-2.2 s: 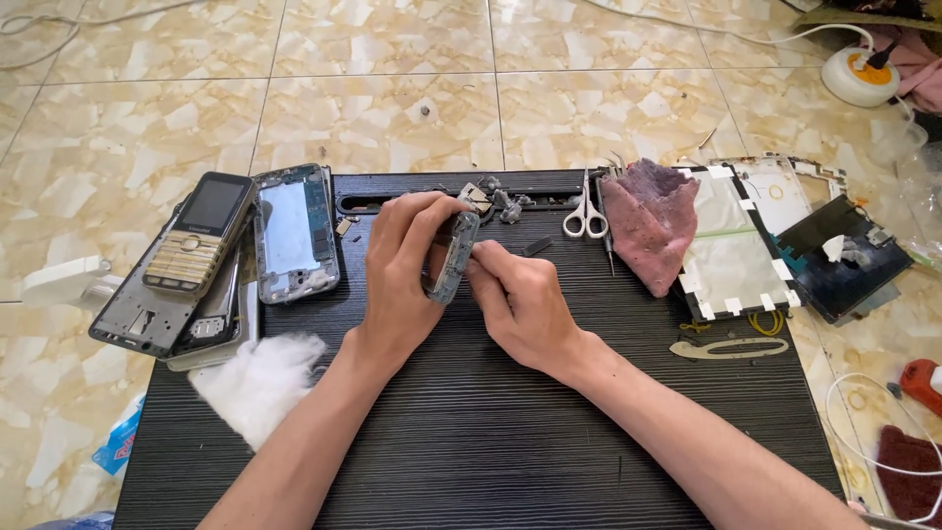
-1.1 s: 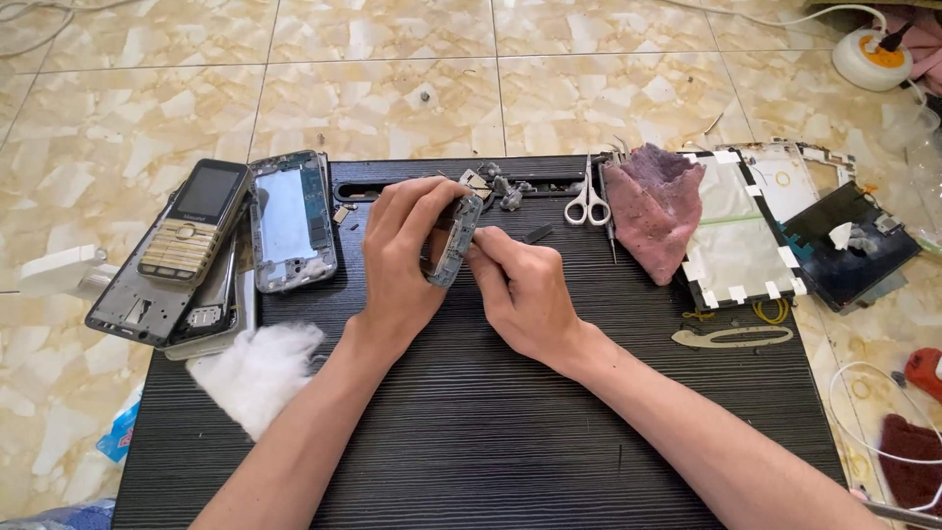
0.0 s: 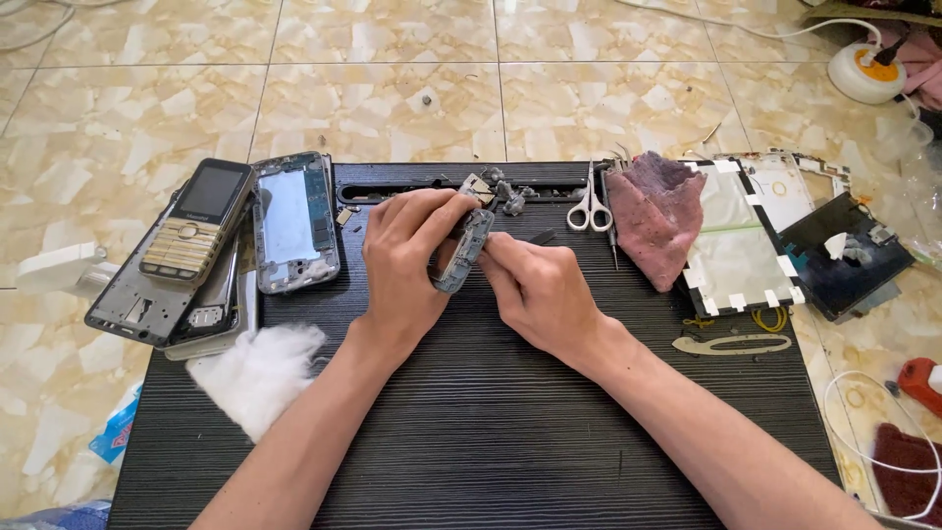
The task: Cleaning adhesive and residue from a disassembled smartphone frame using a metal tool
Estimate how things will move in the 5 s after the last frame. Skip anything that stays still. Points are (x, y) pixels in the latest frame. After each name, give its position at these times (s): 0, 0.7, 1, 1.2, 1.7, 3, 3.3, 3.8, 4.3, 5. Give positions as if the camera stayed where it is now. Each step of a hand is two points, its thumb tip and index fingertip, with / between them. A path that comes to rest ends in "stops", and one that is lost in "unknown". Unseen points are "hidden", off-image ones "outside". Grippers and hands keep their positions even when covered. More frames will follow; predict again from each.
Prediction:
gray metal smartphone frame: (456, 247) (456, 250) (433, 236) (423, 233) (415, 236) (411, 240) (414, 241) (425, 233) (465, 198) (416, 166)
left hand: (453, 230)/(475, 203) (453, 228)/(477, 207) (454, 240)/(471, 198) (456, 240)/(471, 192) (501, 263)/(463, 195) (499, 266)/(453, 201) (505, 272)/(461, 201) (502, 269)/(484, 190) (475, 233)/(460, 288) (442, 208)/(438, 204)
right hand: (482, 247)/(480, 269) (478, 256)/(481, 279) (515, 231)/(496, 232) (521, 238)/(515, 234) (505, 226)/(494, 230) (498, 230)/(491, 239) (501, 230)/(495, 234) (486, 232)/(501, 223) (527, 188)/(525, 205) (505, 227)/(496, 212)

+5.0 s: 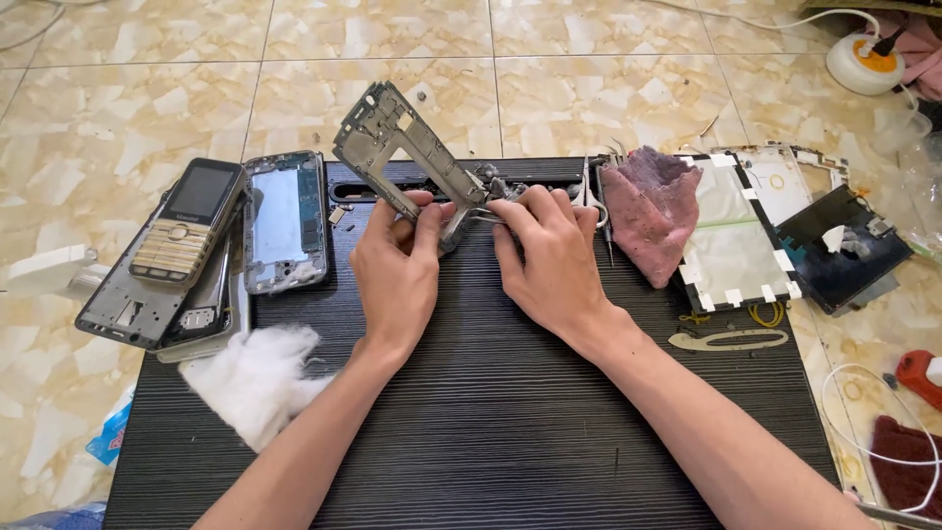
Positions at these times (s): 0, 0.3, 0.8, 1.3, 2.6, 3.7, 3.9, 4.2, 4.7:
left hand: (434, 206)/(431, 202) (431, 208)/(426, 205) (433, 206)/(433, 207) (374, 139)/(419, 177) (322, 156)/(425, 116) (322, 161)/(422, 122) stops
right hand: (499, 225)/(489, 210) (506, 233)/(482, 218) (506, 234)/(478, 217) (511, 238)/(478, 219) (496, 245)/(471, 227) (502, 256)/(476, 233) (498, 256)/(471, 236) (494, 252)/(467, 238) (492, 260)/(466, 241)

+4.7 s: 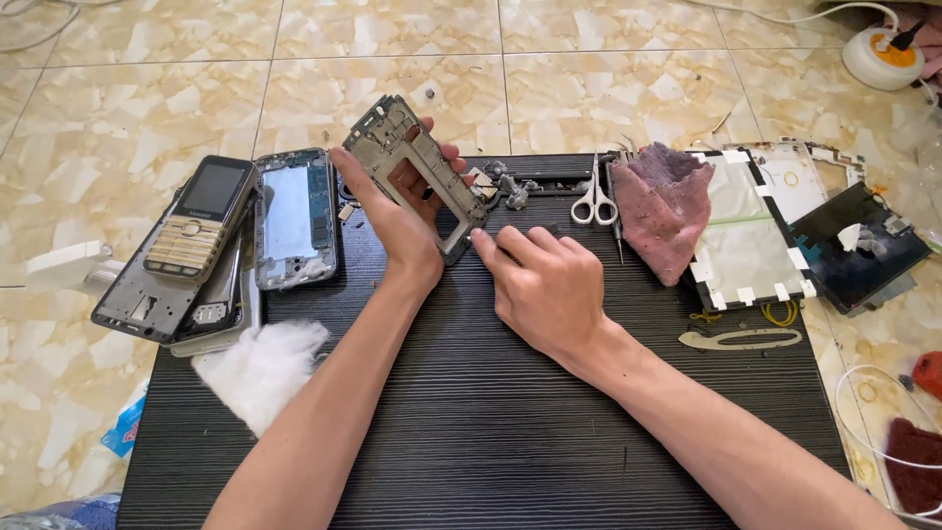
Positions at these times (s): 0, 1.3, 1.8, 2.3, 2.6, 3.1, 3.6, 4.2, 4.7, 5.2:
metal tweezers: hidden (536, 218) (534, 229) (534, 234) (532, 237) (535, 235) (535, 236) (529, 245) (528, 244) (533, 237)
right hand: (502, 259)/(476, 240) (506, 213)/(490, 216) (486, 243)/(508, 233) (482, 242)/(508, 240) (481, 244)/(506, 242) (484, 238)/(508, 239) (484, 241)/(508, 241) (483, 247)/(506, 249) (483, 249)/(506, 251) (485, 239)/(508, 241)

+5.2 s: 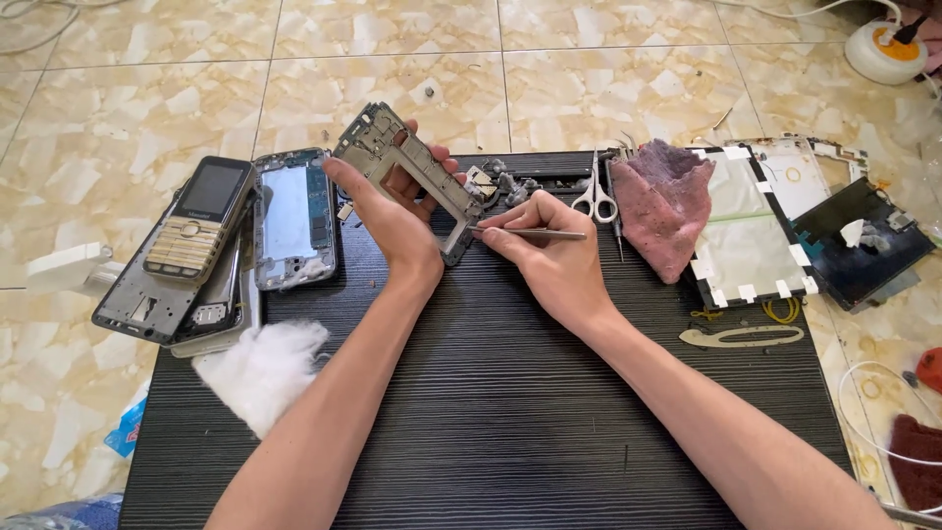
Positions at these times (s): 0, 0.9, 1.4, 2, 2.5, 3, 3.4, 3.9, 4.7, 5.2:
metal tweezers: (530, 233) (529, 236) (537, 232) (541, 222) (544, 223) (549, 222) (547, 225) (540, 226) (546, 227) (549, 224)
left hand: (325, 170)/(413, 120) (328, 174)/(414, 122) (308, 172)/(392, 121) (323, 171)/(415, 125) (309, 176)/(403, 134) (328, 163)/(423, 129) (330, 159)/(424, 130) stops
right hand: (482, 235)/(504, 237) (481, 234)/(507, 243) (485, 230)/(510, 238) (495, 220)/(518, 226) (494, 218)/(521, 228) (502, 217)/(531, 224) (498, 220)/(528, 225) (491, 223)/(522, 230) (500, 221)/(531, 229) (499, 220)/(530, 229)

